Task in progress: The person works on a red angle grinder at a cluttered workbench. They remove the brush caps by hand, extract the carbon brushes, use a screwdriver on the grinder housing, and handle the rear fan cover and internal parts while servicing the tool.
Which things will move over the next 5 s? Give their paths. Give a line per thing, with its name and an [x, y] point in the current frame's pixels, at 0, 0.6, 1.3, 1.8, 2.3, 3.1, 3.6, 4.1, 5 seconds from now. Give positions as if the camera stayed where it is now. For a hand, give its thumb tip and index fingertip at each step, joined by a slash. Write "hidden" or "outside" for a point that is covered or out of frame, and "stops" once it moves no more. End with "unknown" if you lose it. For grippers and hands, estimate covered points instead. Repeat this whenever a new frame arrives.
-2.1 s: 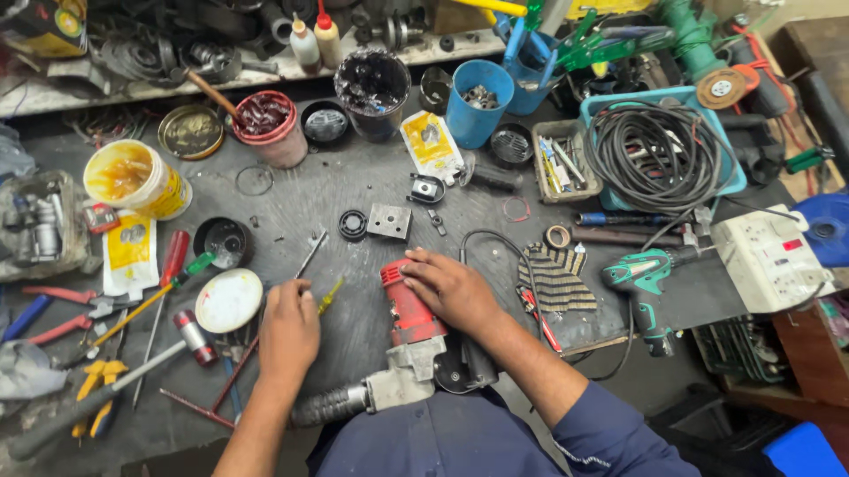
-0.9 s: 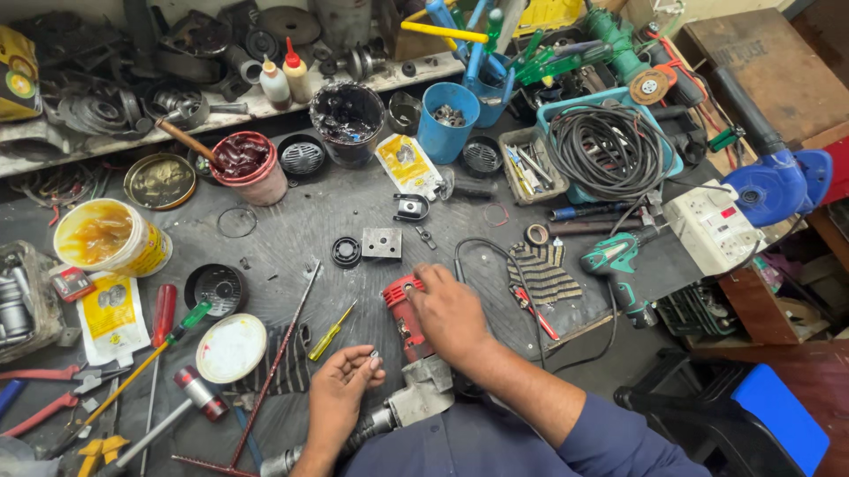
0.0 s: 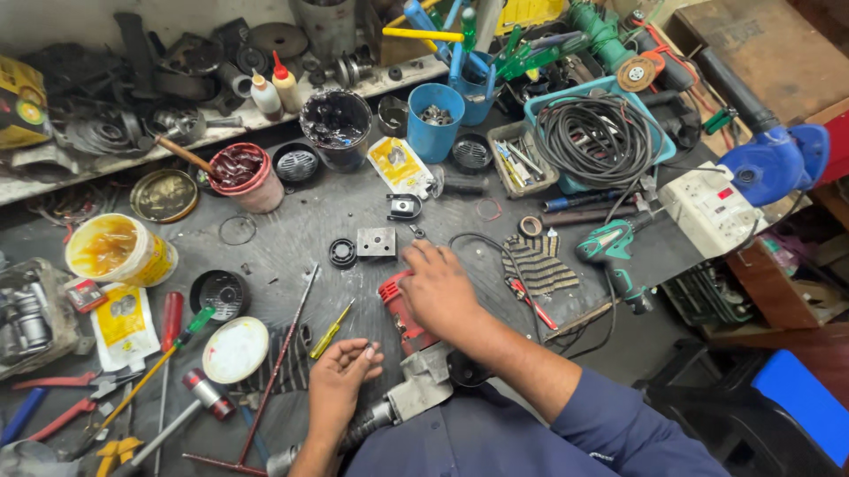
green-handled screwdriver with yellow shaft: [161, 362] [161, 362] [161, 362] [161, 362] [161, 362] [108, 301] [361, 278] [376, 273] [390, 262]
left hand: [368, 352]/[368, 344] [379, 282]/[382, 277] [399, 293]/[395, 284] [304, 337]/[294, 324] [260, 325]/[247, 322] [149, 308]/[100, 303] [361, 279]/[308, 252] [384, 265]/[330, 236] [353, 244]/[366, 226]
right hand: [406, 294]/[410, 287] [414, 318]/[423, 265] [409, 292]/[403, 275] [400, 285]/[408, 278] [398, 282]/[410, 276] [409, 287]/[411, 281] [398, 291]/[410, 282] stops

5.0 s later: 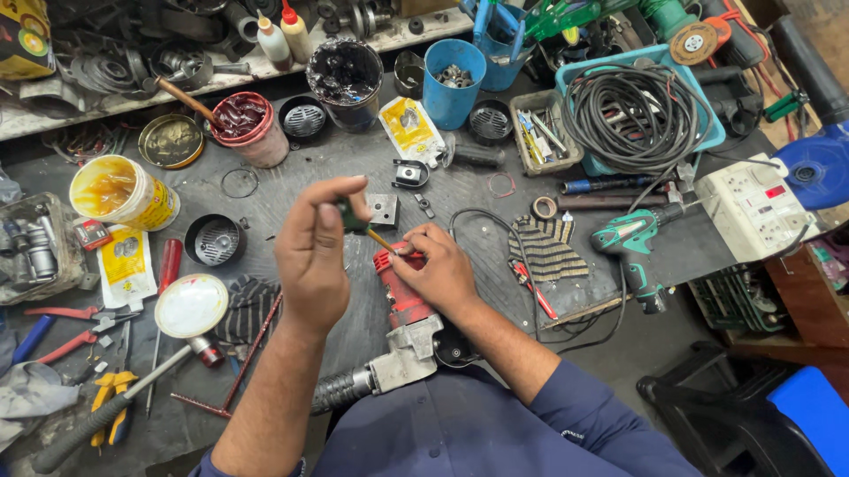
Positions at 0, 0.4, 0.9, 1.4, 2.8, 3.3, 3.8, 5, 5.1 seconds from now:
red power tool with grey metal head: [411, 313] [409, 311] [406, 302] [403, 303] [429, 310] [437, 313] [443, 322] [425, 370] [424, 371]
green-handled screwdriver with yellow shaft: [370, 231] [382, 239] [371, 217] [354, 208] [302, 253] [296, 281] stops
round black vented fan cover: [215, 240] [215, 240] [215, 240] [215, 240] [215, 240] [221, 237] [210, 259] [448, 342] [448, 342]
left hand: [337, 207]/[355, 188] [364, 203]/[356, 193] [353, 202]/[375, 181] [371, 217]/[368, 198] [309, 265]/[308, 251] [264, 258]/[218, 208] [254, 290]/[215, 233] [464, 382]/[427, 297] [465, 382]/[427, 298]
right hand: [393, 259]/[407, 253] [392, 264]/[398, 244] [378, 239]/[375, 230] [372, 238]/[361, 228] [467, 270]/[486, 254] [475, 271]/[473, 287] [502, 299]/[493, 287] [437, 394]/[450, 291] [436, 390]/[447, 292]

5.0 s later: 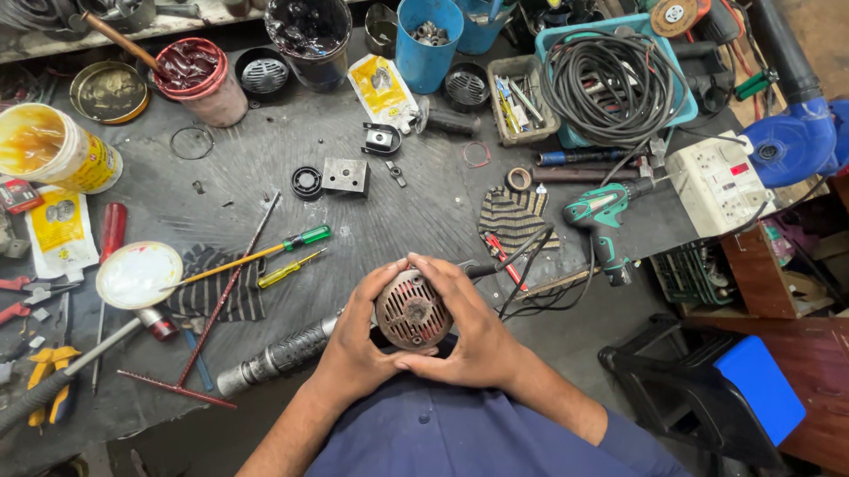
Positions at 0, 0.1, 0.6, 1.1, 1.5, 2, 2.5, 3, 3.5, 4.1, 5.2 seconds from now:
red power tool with grey metal head: [391, 341] [391, 341] [379, 309] [397, 304] stops
round black vented fan cover: [414, 310] [414, 311] [402, 306] [401, 309] [364, 387] [304, 349] [548, 445] [653, 390] [735, 347] [487, 405] [414, 433]
dark grey striped glove: [220, 284] [220, 284] [220, 284] [220, 284] [214, 285] [87, 283] [87, 289] hidden hidden [30, 300] [30, 300]
beige and black striped glove: [516, 219] [516, 219] [516, 219] [516, 219] [516, 219] [516, 219] [516, 219] [505, 214] [684, 186] [448, 392] [361, 428]
long red T-handle wrench: [228, 289] [228, 289] [228, 289] [228, 289] [228, 289] [121, 307] [167, 268] stops
left hand: [432, 352]/[395, 266] [433, 352]/[395, 267] [258, 237]/[245, 214] [237, 200]/[226, 192] [242, 315]/[236, 298] outside [175, 302]/[147, 313] [456, 367]/[467, 378] [544, 366]/[536, 303] [473, 476]/[469, 410] outside/[361, 429]
right hand: [404, 365]/[418, 260] [403, 361]/[416, 261] [418, 365]/[458, 247] [420, 357]/[449, 260] [492, 390]/[443, 283] [364, 318]/[325, 302] [613, 470]/[511, 359] [536, 230]/[530, 226] [742, 335]/[618, 257] [510, 350]/[457, 345] [458, 385]/[407, 362]

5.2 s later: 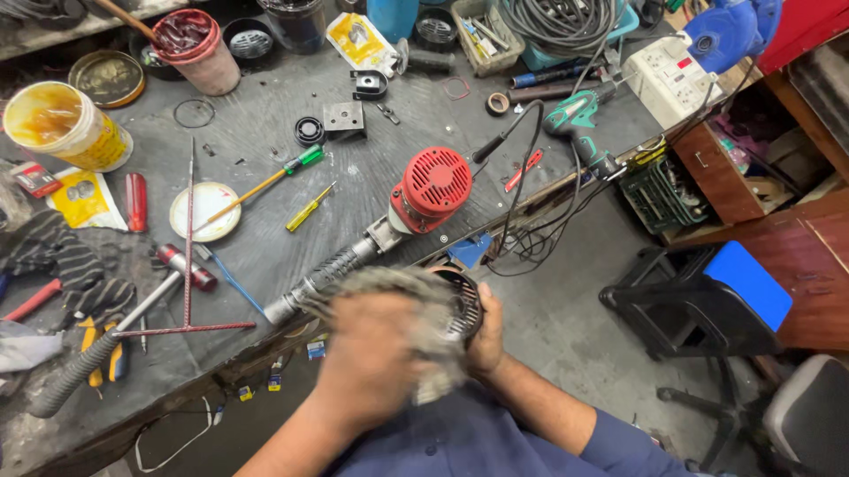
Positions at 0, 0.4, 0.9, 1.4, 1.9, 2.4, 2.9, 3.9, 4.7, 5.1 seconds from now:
round black vented fan cover: [454, 307] [418, 293] [457, 291] [413, 300] [414, 307] [538, 279] [566, 276] [439, 188] [438, 196] [438, 198]
beige and black striped glove: [405, 318] [445, 330] [364, 308] [334, 297] [396, 305] [411, 301] [595, 87] [507, 104] stops
left hand: [414, 363]/[405, 317] [421, 351]/[421, 309] [352, 305]/[371, 305] [341, 333]/[340, 324] [377, 301]/[395, 283] [420, 288]/[425, 270] [601, 150]/[630, 123] [434, 250]/[401, 155] [417, 219]/[411, 174] [270, 192]/[271, 183]
right hand: [481, 285]/[429, 279] [439, 280]/[404, 287] [464, 323]/[447, 249] [412, 339]/[426, 247] [406, 343]/[409, 263] [536, 319]/[529, 251] [584, 291]/[550, 254] [438, 238]/[461, 141] [438, 252]/[461, 159] [466, 249]/[487, 158]

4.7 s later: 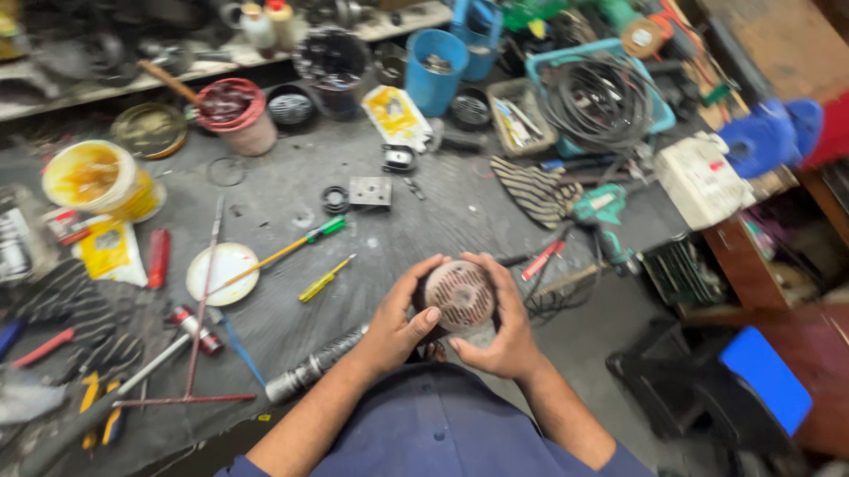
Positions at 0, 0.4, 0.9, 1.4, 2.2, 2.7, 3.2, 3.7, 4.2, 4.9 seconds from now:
left hand: [436, 311]/[435, 259] [294, 252]/[296, 243] [270, 227]/[266, 222] [291, 224]/[293, 219] [458, 281]/[455, 257] [414, 311]/[409, 295] [449, 339]/[449, 333] [451, 343]/[454, 330] [465, 335]/[453, 324] [464, 328]/[452, 325]
right hand: [453, 342]/[486, 255] [481, 351]/[512, 256] [490, 342]/[525, 263] [500, 340]/[537, 275] [480, 270]/[477, 256] [464, 273]/[452, 257] [467, 282]/[455, 266] [460, 278]/[449, 265] [452, 278]/[461, 268] [457, 276]/[458, 264]

